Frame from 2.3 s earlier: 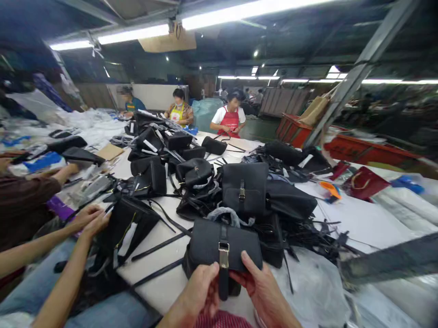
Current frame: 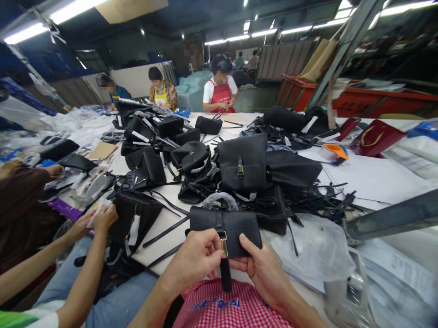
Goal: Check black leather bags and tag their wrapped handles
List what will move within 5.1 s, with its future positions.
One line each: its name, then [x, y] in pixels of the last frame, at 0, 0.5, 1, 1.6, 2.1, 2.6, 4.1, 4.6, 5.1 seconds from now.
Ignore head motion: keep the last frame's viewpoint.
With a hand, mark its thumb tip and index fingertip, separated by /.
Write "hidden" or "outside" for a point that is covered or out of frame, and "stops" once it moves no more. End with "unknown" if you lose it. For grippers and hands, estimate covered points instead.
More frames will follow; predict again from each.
left hand: [222, 255]/[220, 257] [219, 252]/[225, 258] [216, 255]/[223, 264] [211, 245]/[214, 256] [218, 251]/[210, 261] [229, 268]/[215, 252] [237, 283]/[234, 292] unknown
right hand: [238, 233]/[233, 235] [238, 232]/[234, 232] [238, 234]/[233, 235] [238, 234]/[233, 234] [238, 239]/[231, 237] [239, 241]/[232, 242] [243, 215]/[239, 215] [244, 220]/[238, 220] [245, 224]/[238, 224]

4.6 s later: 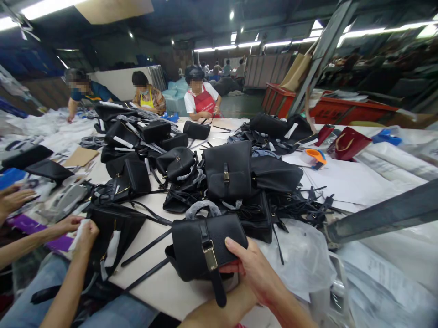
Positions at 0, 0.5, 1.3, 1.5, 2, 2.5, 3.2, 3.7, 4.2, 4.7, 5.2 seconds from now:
black leather backpack with gold clasp and wrapped handle: [207, 246] [208, 247] [199, 254] [202, 254] [207, 254] [208, 258] [205, 258] [201, 257] [200, 258] stops
right hand: [225, 236]/[220, 235] [225, 241]/[220, 239] [210, 261]/[204, 264] [213, 257]/[206, 259] [221, 253]/[212, 249] [222, 255]/[215, 250] [218, 256]/[216, 254] [215, 261]/[211, 257] stops

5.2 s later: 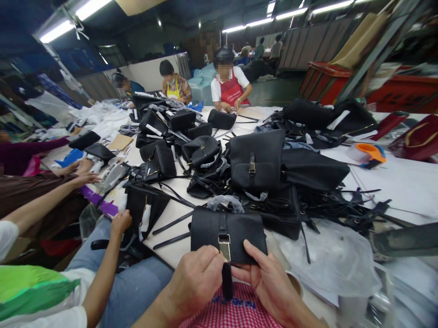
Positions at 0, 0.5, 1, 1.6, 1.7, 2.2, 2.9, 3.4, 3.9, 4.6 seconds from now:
black leather backpack with gold clasp and wrapped handle: [227, 237] [228, 235] [232, 238] [231, 231] stops
left hand: [219, 266]/[222, 273] [212, 237]/[223, 263] [238, 251]/[238, 275] [240, 250]/[241, 265] [239, 249]/[241, 264] [240, 257]/[238, 258] [232, 239]/[226, 266] [235, 239]/[229, 265] [234, 239]/[234, 267] [232, 240]/[227, 265]
right hand: [242, 239]/[238, 237] [245, 242]/[245, 244] [242, 258]/[244, 270] [242, 248]/[243, 260] [242, 248]/[243, 260] [245, 247]/[245, 261] [246, 249]/[244, 260] [247, 249]/[247, 259] [244, 249]/[246, 259] [241, 248]/[243, 258]

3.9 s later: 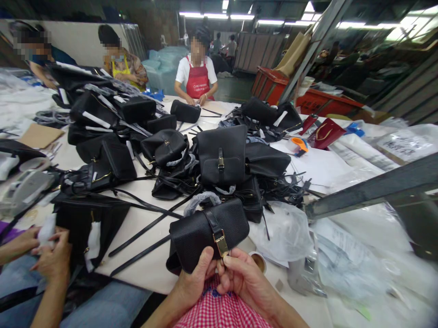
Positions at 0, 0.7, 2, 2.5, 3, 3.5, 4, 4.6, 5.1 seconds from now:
black leather backpack with gold clasp and wrapped handle: [208, 235] [208, 235] [213, 246] [213, 244] [213, 243] [213, 243] [212, 242] [211, 246] [211, 250]
left hand: [211, 248]/[214, 277] [210, 249]/[205, 276] [215, 287]/[216, 292] [203, 270]/[211, 285] [203, 266]/[208, 278] [205, 278]/[211, 290] [196, 272]/[202, 283] [192, 278]/[195, 293] [203, 283]/[201, 284]
right hand: [224, 257]/[226, 265] [220, 257]/[222, 266] [217, 266]/[210, 301] [218, 265]/[214, 305] [221, 263]/[217, 296] [224, 255]/[221, 290] [222, 252]/[209, 291] [220, 257]/[217, 300] [222, 261]/[219, 304]

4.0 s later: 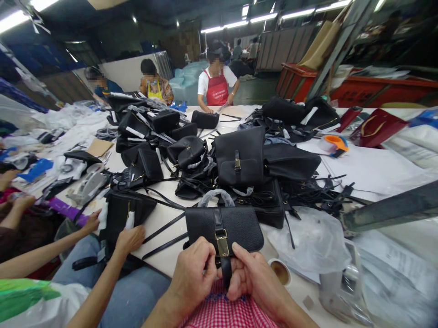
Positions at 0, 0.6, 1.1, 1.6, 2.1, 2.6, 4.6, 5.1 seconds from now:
black leather backpack with gold clasp and wrapped handle: [223, 232] [222, 235] [222, 238] [220, 241] [221, 239] [221, 241] hidden hidden
left hand: [208, 256]/[212, 266] [204, 260]/[206, 272] [214, 266]/[212, 266] [199, 253]/[202, 264] [215, 264]/[221, 274] [155, 297]/[167, 294] unknown
right hand: [231, 241]/[219, 275] [229, 244]/[226, 283] [230, 248]/[227, 286] [228, 251]/[226, 287] [227, 254]/[225, 289] [230, 252]/[225, 287] [301, 205]/[301, 211] [286, 207]/[284, 209]

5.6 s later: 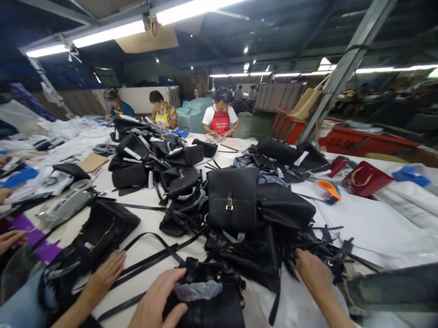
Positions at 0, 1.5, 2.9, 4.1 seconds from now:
right hand: [299, 260]/[295, 259] [193, 327]/outside outside outside

